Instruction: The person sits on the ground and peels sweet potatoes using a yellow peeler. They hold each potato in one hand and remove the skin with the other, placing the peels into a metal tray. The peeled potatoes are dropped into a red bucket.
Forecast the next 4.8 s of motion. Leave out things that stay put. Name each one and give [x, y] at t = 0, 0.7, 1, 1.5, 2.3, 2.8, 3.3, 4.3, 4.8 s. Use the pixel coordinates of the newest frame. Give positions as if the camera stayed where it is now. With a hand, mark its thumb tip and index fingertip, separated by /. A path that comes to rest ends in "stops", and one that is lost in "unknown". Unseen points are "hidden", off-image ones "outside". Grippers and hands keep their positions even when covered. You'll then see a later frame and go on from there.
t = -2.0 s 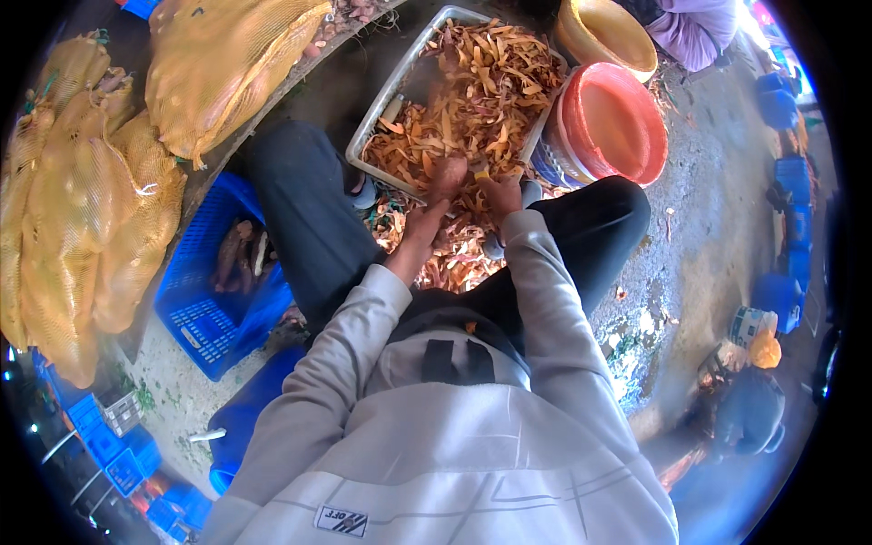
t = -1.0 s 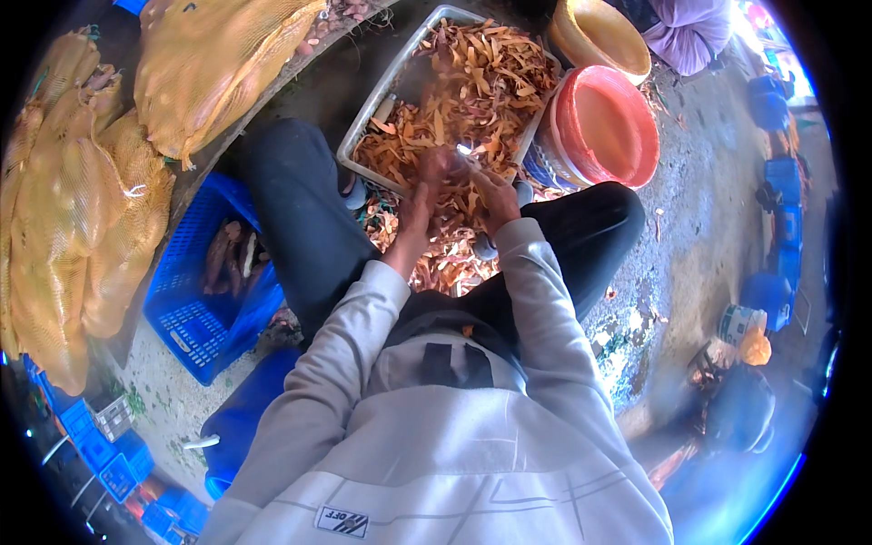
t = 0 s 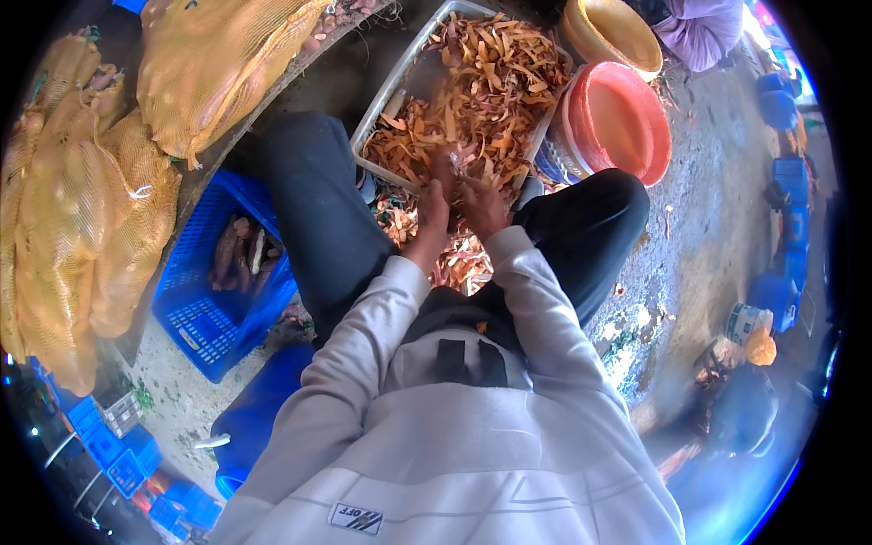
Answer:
long sweet potato: [444, 169] [446, 169] [454, 174] [460, 172] [452, 132] [434, 108] [444, 137] [433, 147] [401, 115]
yellow-handled metal peeler: [463, 177] [455, 211] [462, 223] [477, 218] [479, 197] [500, 110] [470, 140] [459, 126] [451, 239]
left hand: [432, 180]/[445, 187] [428, 181]/[440, 189] [439, 179]/[450, 187] [449, 156]/[458, 156] [427, 104]/[455, 105] [404, 73]/[442, 69] [409, 97]/[438, 82] [419, 102]/[444, 95] [368, 78]/[414, 78]
right hand: [461, 184]/[458, 179] [459, 221]/[454, 213] [464, 227]/[458, 222] [479, 221]/[469, 215] [487, 219]/[486, 201] [508, 143]/[506, 120] [467, 168]/[470, 145] [461, 152]/[462, 127] [469, 260]/[468, 239]

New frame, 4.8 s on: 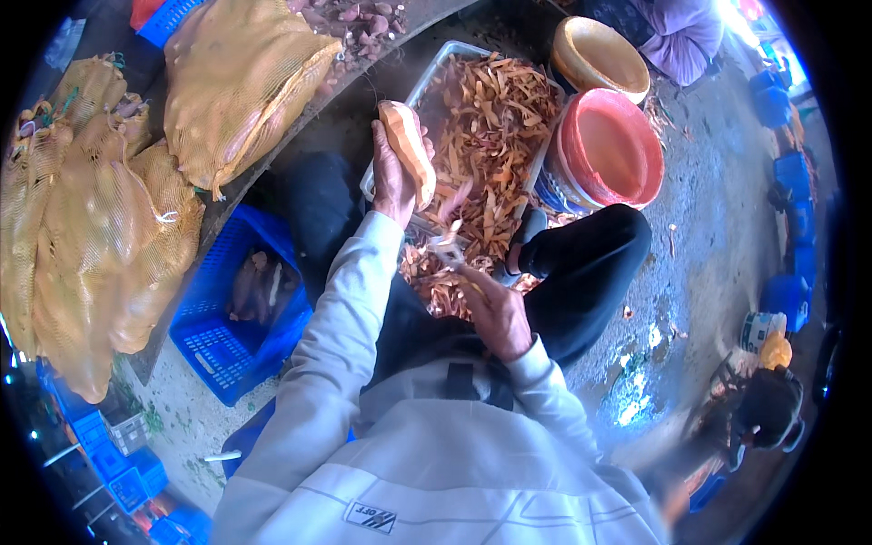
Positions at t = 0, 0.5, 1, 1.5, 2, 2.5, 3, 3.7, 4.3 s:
long sweet potato: [409, 153] [430, 180] [407, 155] [420, 174] [417, 170] [424, 184] [405, 175] [414, 167] [413, 171]
yellow-handled metal peeler: [455, 263] [454, 157] [485, 252] [438, 180] [486, 190] [447, 189] [472, 183] [493, 231] [451, 241]
left hand: [378, 120]/[419, 119] [406, 137]/[435, 131] [370, 121]/[409, 118] [386, 135]/[421, 128] [382, 129]/[420, 132] [385, 138]/[418, 140] [373, 130]/[406, 131] [379, 127]/[408, 128] [378, 133]/[412, 135]
right hand: [472, 282]/[471, 263] [458, 178]/[459, 159] [491, 272]/[491, 252] [444, 200]/[444, 179] [488, 217]/[490, 196] [450, 212]/[450, 197] [478, 213]/[477, 193] [495, 259]/[494, 238] [461, 263]/[461, 242]

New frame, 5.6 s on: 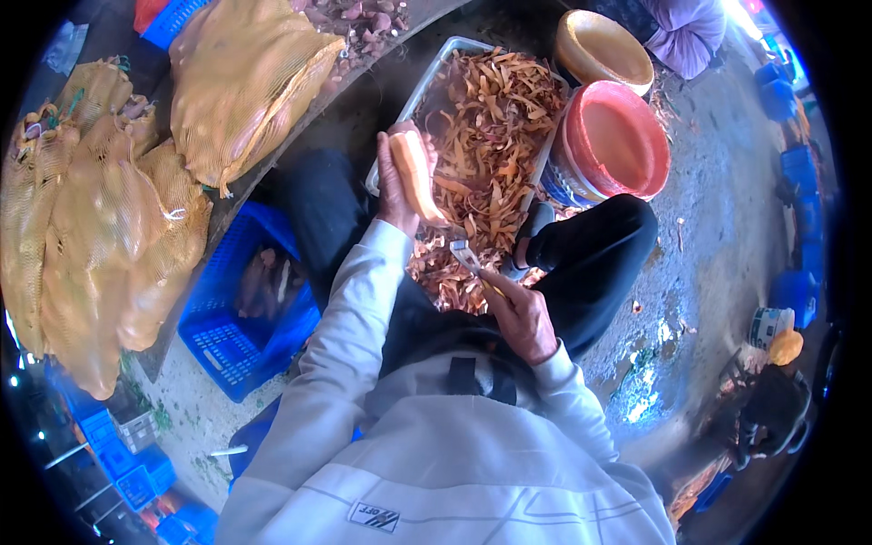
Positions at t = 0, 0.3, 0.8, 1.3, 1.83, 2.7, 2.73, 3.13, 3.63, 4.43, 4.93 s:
long sweet potato: [414, 172] [422, 182] [417, 173] [423, 181] [405, 165] [401, 167] [402, 168] [397, 170] [389, 166] [417, 173] [419, 180]
yellow-handled metal peeler: [476, 267] [465, 174] [461, 246] [448, 151] [464, 283] [461, 229] [455, 228] [452, 234] [455, 307] [459, 237] [462, 237]
left hand: [375, 131]/[413, 127] [392, 137]/[421, 127] [388, 132]/[415, 126] [397, 137]/[421, 129] [376, 126]/[401, 114] [368, 129]/[400, 113] [369, 129]/[402, 113] [362, 129]/[398, 116] [353, 129]/[382, 114] [396, 133]/[409, 133] [400, 140]/[404, 141]
right hand: [492, 293]/[488, 272] [474, 202]/[473, 180] [477, 272]/[472, 250] [455, 176]/[456, 158] [489, 303]/[477, 285] [476, 239]/[467, 225] [469, 237]/[459, 224] [465, 262]/[460, 242] [475, 318]/[466, 299] [473, 268]/[475, 238] [471, 268]/[471, 242]

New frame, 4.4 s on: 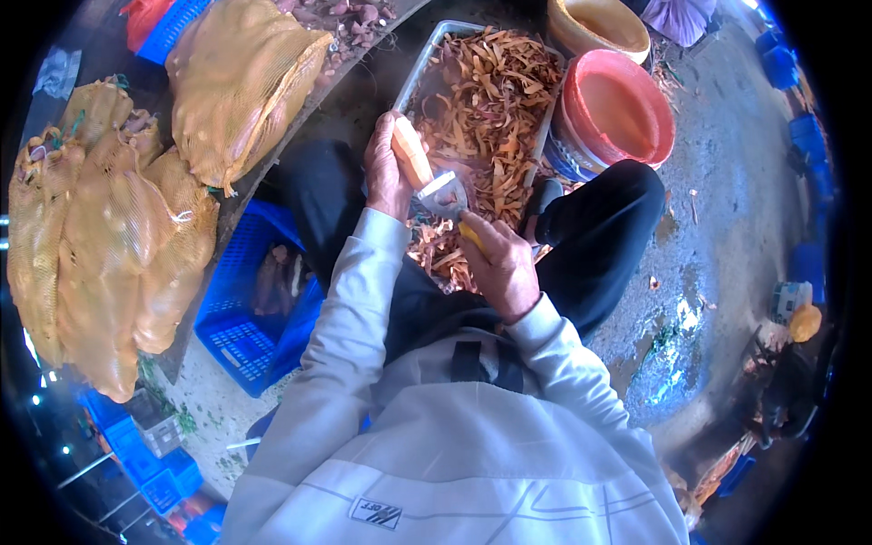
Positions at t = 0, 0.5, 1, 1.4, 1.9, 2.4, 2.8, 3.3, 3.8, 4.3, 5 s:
long sweet potato: [411, 155] [415, 162] [426, 165] [419, 165] [430, 169] [426, 171] [426, 170] [435, 178] [446, 182] [430, 180] [446, 195]
yellow-handled metal peeler: [455, 214] [460, 214] [484, 234] [467, 224] [487, 233] [463, 227] [493, 226] [476, 190] [476, 224] [528, 220] [469, 228]
left hand: [387, 118]/[401, 117] [392, 124]/[396, 125] [395, 127]/[392, 130] [398, 123]/[389, 125] [416, 130]/[401, 132] [406, 127]/[402, 130] [403, 124]/[401, 128] [399, 138]/[417, 138] [421, 145]/[438, 151] [393, 140]/[416, 139] [416, 160]/[439, 159]
right hand: [472, 245]/[471, 213] [472, 245]/[469, 219] [496, 261]/[489, 244] [479, 249]/[473, 227] [492, 258]/[489, 235] [485, 255]/[465, 240] [502, 258]/[493, 242] [481, 216]/[483, 192] [488, 244]/[486, 227] [544, 231]/[526, 219] [479, 249]/[481, 229]

